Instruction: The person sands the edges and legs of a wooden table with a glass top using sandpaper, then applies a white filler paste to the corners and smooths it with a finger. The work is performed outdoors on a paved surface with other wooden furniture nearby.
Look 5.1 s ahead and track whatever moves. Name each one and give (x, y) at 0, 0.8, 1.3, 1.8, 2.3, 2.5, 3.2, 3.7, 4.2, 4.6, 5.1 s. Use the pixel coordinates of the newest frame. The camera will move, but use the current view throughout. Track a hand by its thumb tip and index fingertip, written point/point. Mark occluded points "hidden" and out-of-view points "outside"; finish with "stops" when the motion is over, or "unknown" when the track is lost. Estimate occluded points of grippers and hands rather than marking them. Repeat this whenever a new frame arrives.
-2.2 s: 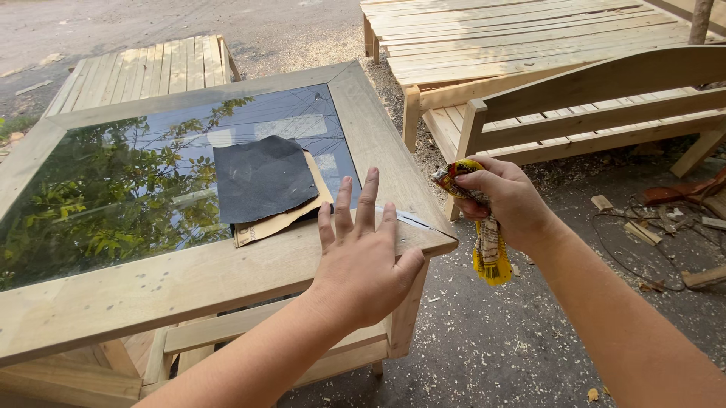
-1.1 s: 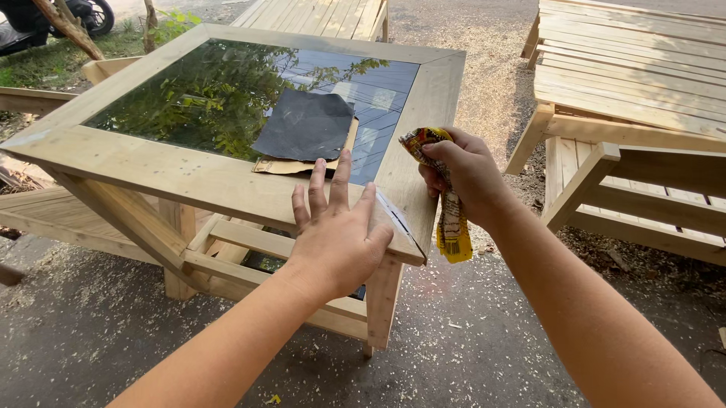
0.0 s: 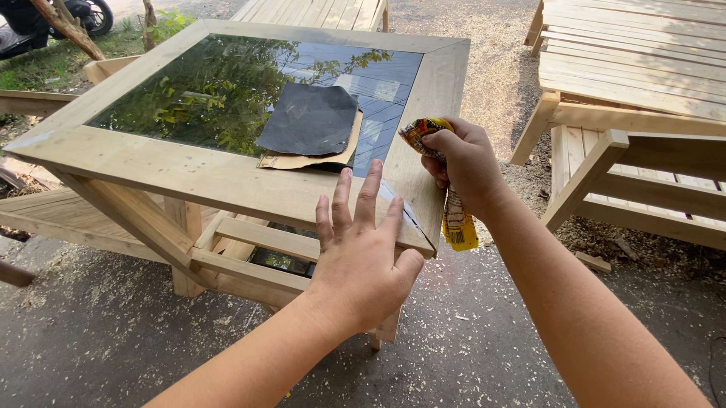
yellow glue packet: (451, 185) (467, 191) (467, 195) (458, 195) (452, 202) (453, 204) (473, 166) (463, 173) stops
left hand: (413, 251)/(389, 198) (403, 248)/(390, 196) (376, 222)/(373, 191) (381, 216)/(374, 179) (388, 213)/(386, 173) (388, 212)/(389, 175) (385, 220)/(395, 186) (391, 235)/(405, 200) (402, 263)/(417, 220) (416, 285)/(430, 235) (371, 198)/(384, 170)
right hand: (431, 137)/(419, 141) (414, 154)/(410, 160) (406, 181)/(403, 177) (404, 178)/(399, 175) (405, 173)/(397, 173) (409, 174)/(399, 176) (472, 105)/(456, 113) (451, 111)/(438, 121) stops

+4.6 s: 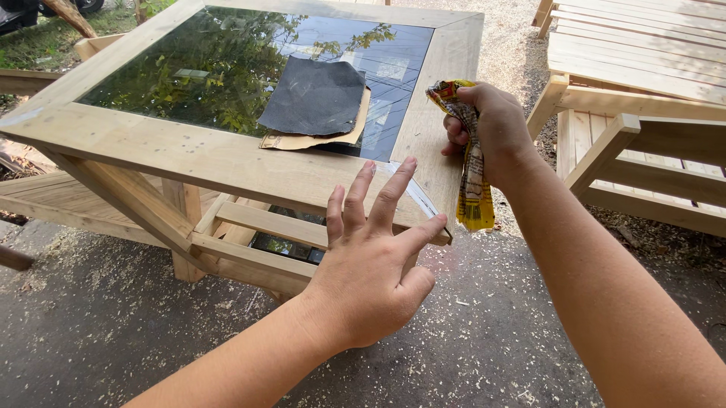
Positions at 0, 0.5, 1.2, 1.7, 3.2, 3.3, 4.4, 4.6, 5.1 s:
left hand: (426, 271)/(440, 221) (379, 181)/(391, 152) (368, 173)/(399, 165) (373, 174)/(405, 174) (406, 229)/(439, 220) (405, 234)/(438, 225) (405, 254)/(419, 186) (409, 247)/(399, 225) (406, 245)/(396, 243)

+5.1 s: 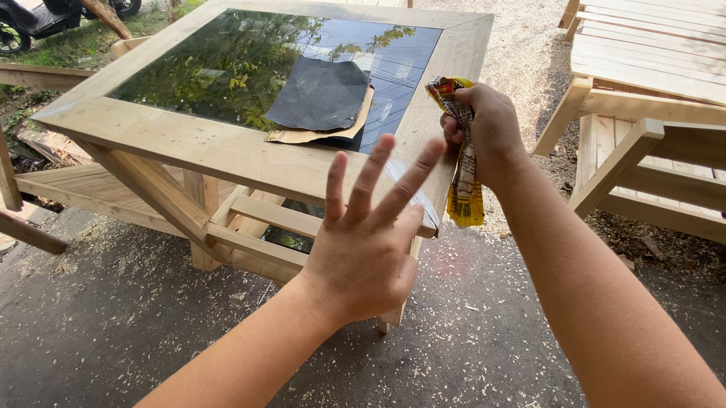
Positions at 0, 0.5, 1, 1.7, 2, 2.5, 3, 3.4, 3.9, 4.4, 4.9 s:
yellow glue packet: (466, 153) (471, 156) (470, 155) (454, 148) stops
left hand: (402, 239)/(393, 237) (387, 196)/(389, 158) (387, 203)/(394, 168) (379, 206)/(391, 177) (385, 215)/(393, 184) (401, 239)/(403, 197) (414, 258)/(406, 204) (404, 262)/(408, 232) (387, 144)/(391, 144) (383, 158)/(389, 163) (390, 171)/(401, 184)
right hand: (464, 91)/(451, 99) (469, 94)/(455, 103) (468, 93)/(455, 103) (444, 91)/(431, 101) (440, 90)/(427, 99) (441, 89)/(430, 97) (442, 87)/(429, 96) (441, 88)/(429, 98) (441, 90)/(431, 99) stops

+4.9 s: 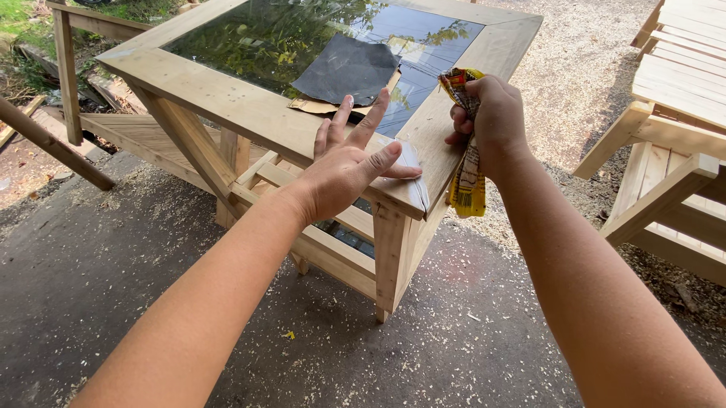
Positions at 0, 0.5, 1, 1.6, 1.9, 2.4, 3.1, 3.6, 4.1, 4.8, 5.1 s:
left hand: (398, 153)/(411, 172) (406, 159)/(426, 186) (398, 157)/(435, 185) (411, 222)/(426, 193) (425, 242)/(422, 200) (413, 247)/(405, 188) (415, 247)/(408, 218) (404, 242)/(414, 187) (400, 252)/(414, 204) (396, 234)/(408, 187) (398, 232)/(415, 195)

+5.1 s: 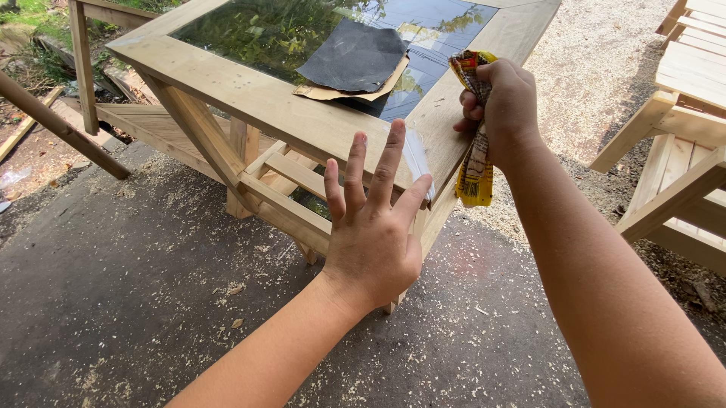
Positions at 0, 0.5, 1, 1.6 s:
yellow glue packet: (480, 129) (480, 131) (481, 131) (499, 172)
left hand: (404, 224)/(422, 187) (408, 213)/(428, 197) (387, 210)/(410, 148) (389, 211)/(407, 185)
right hand: (486, 70)/(474, 76) (485, 71)/(473, 77) (487, 72)/(475, 79) (460, 140)/(454, 143)

